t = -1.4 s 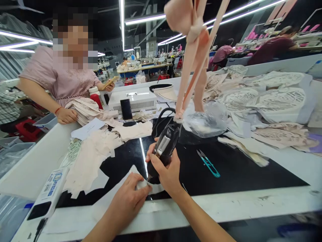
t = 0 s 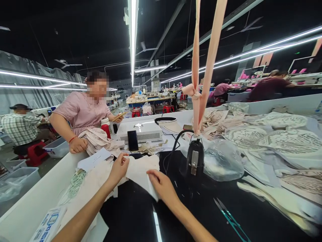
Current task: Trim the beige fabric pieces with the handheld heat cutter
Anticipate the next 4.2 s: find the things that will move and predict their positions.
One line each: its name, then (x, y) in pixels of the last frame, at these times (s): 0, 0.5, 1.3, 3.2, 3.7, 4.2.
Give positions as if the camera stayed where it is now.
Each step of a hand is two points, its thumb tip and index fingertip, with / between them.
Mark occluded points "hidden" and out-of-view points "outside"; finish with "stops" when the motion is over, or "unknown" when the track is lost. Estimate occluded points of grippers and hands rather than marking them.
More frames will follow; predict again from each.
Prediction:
beige fabric piece: (141, 173) (140, 165) stops
beige fabric piece: (81, 214) (81, 214) (81, 214) (70, 211) (72, 212) (67, 216)
left hand: (128, 158)/(129, 157) (129, 159)/(127, 159) (86, 174)/(88, 176) (75, 190)/(84, 186) (86, 191)/(88, 190) (91, 188)/(88, 192)
right hand: (150, 174)/(144, 174) (150, 153)/(151, 154) (138, 182)/(136, 183) unknown

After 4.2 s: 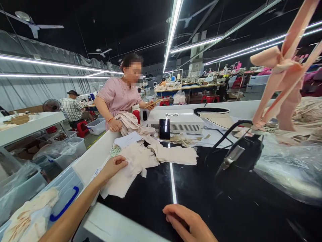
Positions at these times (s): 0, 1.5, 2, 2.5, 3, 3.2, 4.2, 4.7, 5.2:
beige fabric piece: (118, 176) outside outside outside outside outside outside outside outside
left hand: (129, 162)/(126, 165) (171, 237)/(159, 234) outside (178, 220)/(166, 221) (178, 213)/(165, 222) (182, 217)/(168, 221) (175, 211)/(163, 218) (176, 209)/(164, 218) (190, 206)/(176, 214)

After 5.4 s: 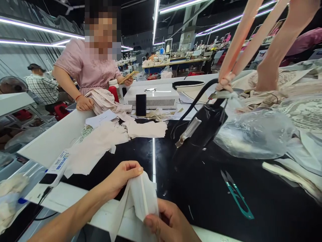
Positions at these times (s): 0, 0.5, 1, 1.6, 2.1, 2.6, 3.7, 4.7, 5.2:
beige fabric piece: (140, 198) (139, 195) (143, 199) (139, 188) (136, 185) (134, 183) (133, 184) (135, 178) (137, 185)
left hand: (147, 169)/(138, 176) (143, 173)/(135, 181) (131, 191)/(133, 195) (130, 174)/(126, 176) (128, 171)/(125, 177) (129, 170)/(129, 178) (126, 170)/(117, 179) (140, 177)/(143, 178) (148, 187)/(153, 183)
right hand: (144, 218)/(148, 229) (147, 203)/(138, 199) (149, 177)/(149, 176) (150, 167)/(150, 171) (148, 165)/(148, 169) (146, 165)/(147, 170) (147, 171)/(147, 175) (155, 198)/(147, 189) (181, 153)/(206, 134)

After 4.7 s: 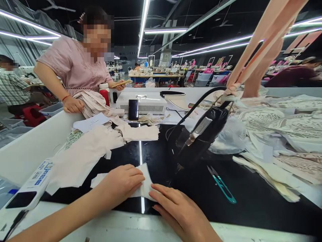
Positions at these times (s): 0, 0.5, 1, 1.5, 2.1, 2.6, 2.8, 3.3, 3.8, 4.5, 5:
black handheld heat cutter: (204, 134) (201, 133) (171, 129) (164, 128) (170, 129) (170, 130) (170, 130) (171, 130) (170, 131) (166, 130) (163, 130)
beige fabric piece: (136, 183) (136, 191) (134, 194) stops
left hand: (141, 182)/(143, 183) (148, 191)/(153, 186) (154, 191)/(155, 183) (154, 192)/(155, 184) (153, 192)/(155, 184) stops
right hand: (159, 201)/(149, 193) (184, 152)/(199, 134) (161, 134)/(172, 132) (160, 135)/(167, 131) (161, 136)/(169, 134) (162, 137)/(167, 133) (161, 137)/(167, 135) (162, 137)/(168, 133) (160, 140)/(167, 136) (160, 139)/(167, 134) (159, 140)/(165, 134)

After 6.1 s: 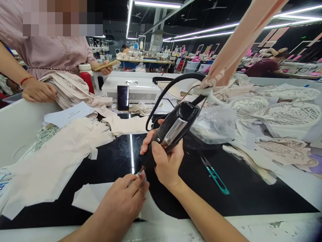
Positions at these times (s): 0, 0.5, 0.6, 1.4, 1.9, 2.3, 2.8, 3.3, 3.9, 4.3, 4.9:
black handheld heat cutter: (170, 133) (190, 131) (208, 140) (228, 160) (222, 161) (235, 168) (235, 168) (221, 155) (209, 153) (211, 156) (209, 165)
beige fabric piece: (121, 198) (117, 189) (116, 187) (117, 190) (116, 190) (116, 190) (115, 188) (115, 186) (115, 185) stops
left hand: (142, 193)/(147, 184) (133, 180)/(138, 170) (134, 178)/(138, 168) (159, 213)/(160, 198) (159, 214)/(159, 198) (157, 211)/(159, 197) (149, 207)/(154, 198) (149, 204)/(152, 198) stops
right hand: (150, 140)/(157, 133) (165, 144)/(176, 134) (179, 150)/(188, 139) (195, 170)/(201, 153) (188, 168)/(197, 157) (198, 176)/(209, 161) (198, 176)/(209, 150) (189, 163)/(199, 139) (178, 157)/(190, 137) (181, 160)/(192, 140) (177, 172)/(189, 147)

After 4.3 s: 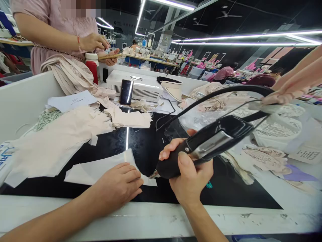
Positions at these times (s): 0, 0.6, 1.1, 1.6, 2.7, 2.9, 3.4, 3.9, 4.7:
black handheld heat cutter: (204, 147) (201, 153) (217, 157) (208, 144) (185, 131) (181, 131) (183, 132) (179, 133) (178, 130)
beige fabric piece: (111, 169) (110, 169) (110, 169) (122, 167) (123, 185) (122, 185) (121, 185) stops
left hand: (141, 188)/(143, 185) (142, 189)/(144, 185) (141, 188)/(144, 185) (129, 171)/(131, 171) (137, 180)/(145, 160) (137, 180)/(143, 161) (135, 179)/(139, 163) (133, 177)/(141, 162) (134, 178)/(141, 163)
right hand: (178, 148)/(189, 133) (173, 157)/(186, 138) (184, 160)/(198, 141) (183, 146)/(192, 142) (164, 135)/(172, 132) (162, 135)/(170, 132) (163, 136)/(171, 132) (159, 137)/(168, 132) (157, 135)/(165, 131)

